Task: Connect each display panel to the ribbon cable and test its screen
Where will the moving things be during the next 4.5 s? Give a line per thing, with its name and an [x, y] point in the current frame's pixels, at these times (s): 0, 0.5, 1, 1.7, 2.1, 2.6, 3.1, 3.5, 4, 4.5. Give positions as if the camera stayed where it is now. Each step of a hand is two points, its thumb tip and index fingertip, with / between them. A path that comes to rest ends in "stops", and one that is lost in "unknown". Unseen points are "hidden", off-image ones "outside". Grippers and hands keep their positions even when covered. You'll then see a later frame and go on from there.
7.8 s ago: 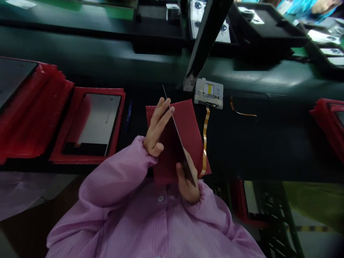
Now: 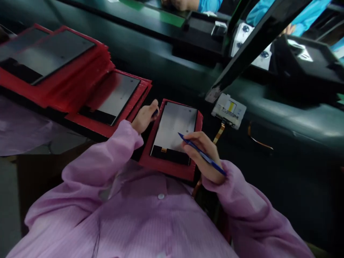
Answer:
display panel with silver back: [175, 132] [175, 132] [175, 132] [175, 132] [175, 132] [175, 132] [175, 132] [175, 132] [176, 140] [186, 141]
red bubble-wrap sleeve: [173, 140] [173, 140] [173, 140] [173, 140] [173, 140] [173, 140] [173, 140] [173, 140] [175, 145] [184, 146]
blue marker pen: [203, 156] [189, 155] [188, 156] [189, 144] [184, 151] [185, 163] [144, 107] stops
long gold ribbon cable: [216, 140] [216, 140] [216, 140] [216, 140] [216, 140] [216, 140] [216, 140] [214, 153] [214, 152] [221, 153]
left hand: [160, 101]/[157, 120] [165, 105]/[164, 113] [165, 105]/[167, 111] [171, 125]/[168, 132] [179, 128]/[174, 140] [180, 142]/[180, 150] [142, 120]/[138, 106] [167, 154]/[168, 133] [164, 167]/[168, 143] [173, 166]/[177, 143]
right hand: [185, 147]/[182, 141] [173, 149]/[178, 153] [172, 150]/[177, 153] [185, 139]/[181, 135] [178, 145]/[178, 134] [175, 152]/[175, 131] [208, 187]/[205, 197] [191, 187]/[187, 193] [201, 186]/[199, 196] [199, 185]/[197, 190]

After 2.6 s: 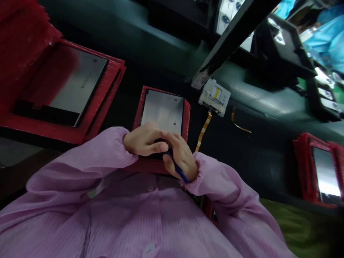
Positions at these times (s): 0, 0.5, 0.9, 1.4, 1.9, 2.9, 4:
display panel with silver back: [161, 122] [161, 122] [161, 122] [164, 135] [175, 136] [183, 129] [183, 129]
red bubble-wrap sleeve: [161, 129] [161, 129] [161, 129] [163, 141] [173, 142] [183, 134] [183, 134]
blue marker pen: [176, 165] [118, 98] stops
long gold ribbon cable: [201, 138] [201, 138] [200, 149] [201, 150] [208, 149] [194, 130] [194, 136]
left hand: [170, 146]/[169, 148] [118, 115]/[110, 98] [154, 152]/[154, 129] [153, 167]/[155, 141] [162, 164]/[165, 139] [171, 167]/[174, 144] [168, 167]/[167, 159]
right hand: [164, 154]/[162, 130] [199, 179]/[196, 187] [183, 182]/[179, 187] [192, 179]/[191, 188] [191, 180]/[189, 183] [174, 148]/[176, 145] [173, 155]/[171, 154]

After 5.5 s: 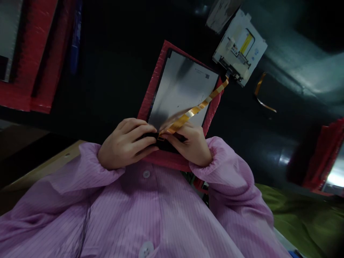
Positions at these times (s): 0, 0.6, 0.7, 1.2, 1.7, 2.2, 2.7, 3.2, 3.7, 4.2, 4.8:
display panel with silver back: [181, 99] [181, 99] [181, 99] [181, 99] [181, 99] [181, 99] [181, 99] [178, 106] [195, 104] [208, 119] [189, 125]
long gold ribbon cable: [196, 110] [195, 110] [195, 110] [195, 110] [195, 111] [195, 111] [194, 109] [195, 111] [227, 131] [229, 131] [232, 131]
left hand: [155, 146]/[154, 141] [156, 146]/[160, 141] [156, 146]/[161, 142] [156, 145]/[161, 142] [155, 145]/[162, 142] [156, 146]/[162, 141] [157, 146]/[163, 141] [148, 126]/[147, 101] [144, 118]/[159, 96] [149, 119]/[155, 97] [174, 137]/[210, 122]
right hand: [165, 133]/[160, 134] [166, 133]/[159, 137] [166, 134]/[159, 137] [166, 135]/[158, 136] [166, 135]/[156, 137] [166, 134]/[157, 136] [167, 135]/[160, 133] [158, 150]/[172, 124] [182, 147]/[188, 124] [182, 158]/[179, 142] [189, 194]/[194, 190]

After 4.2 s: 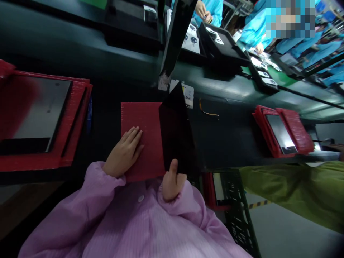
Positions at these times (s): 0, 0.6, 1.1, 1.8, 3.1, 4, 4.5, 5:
display panel with silver back: [178, 133] [165, 137] [167, 141] [167, 139] [156, 121] [153, 116] [152, 115] [152, 113]
left hand: [142, 145]/[143, 131] [159, 145]/[171, 131] [162, 146]/[174, 128] [162, 146]/[174, 128] [126, 99]/[154, 102] [121, 100]/[149, 102] [119, 100]/[146, 100] [118, 98]/[154, 97]
right hand: [172, 161]/[168, 155] [183, 180]/[179, 169] [179, 95]/[172, 91] [176, 95]/[170, 94] [176, 80]/[179, 87] [170, 129]/[171, 115] unknown

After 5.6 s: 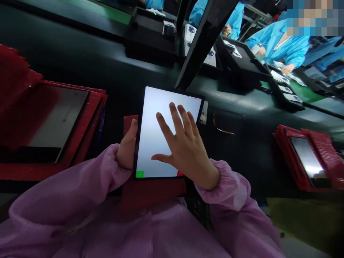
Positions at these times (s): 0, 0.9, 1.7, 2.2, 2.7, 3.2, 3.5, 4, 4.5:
clear protective film: hidden hidden [171, 174] [174, 174] [171, 182] [169, 141] [169, 131] [175, 127] [168, 118]
right hand: [153, 154]/[157, 115] [208, 114]/[209, 105] [213, 184]/[211, 193] [220, 204]/[213, 208] [216, 211]/[209, 216] [167, 116]/[174, 118] [192, 95]/[191, 100] [200, 95]/[203, 101] [203, 118]/[192, 113]

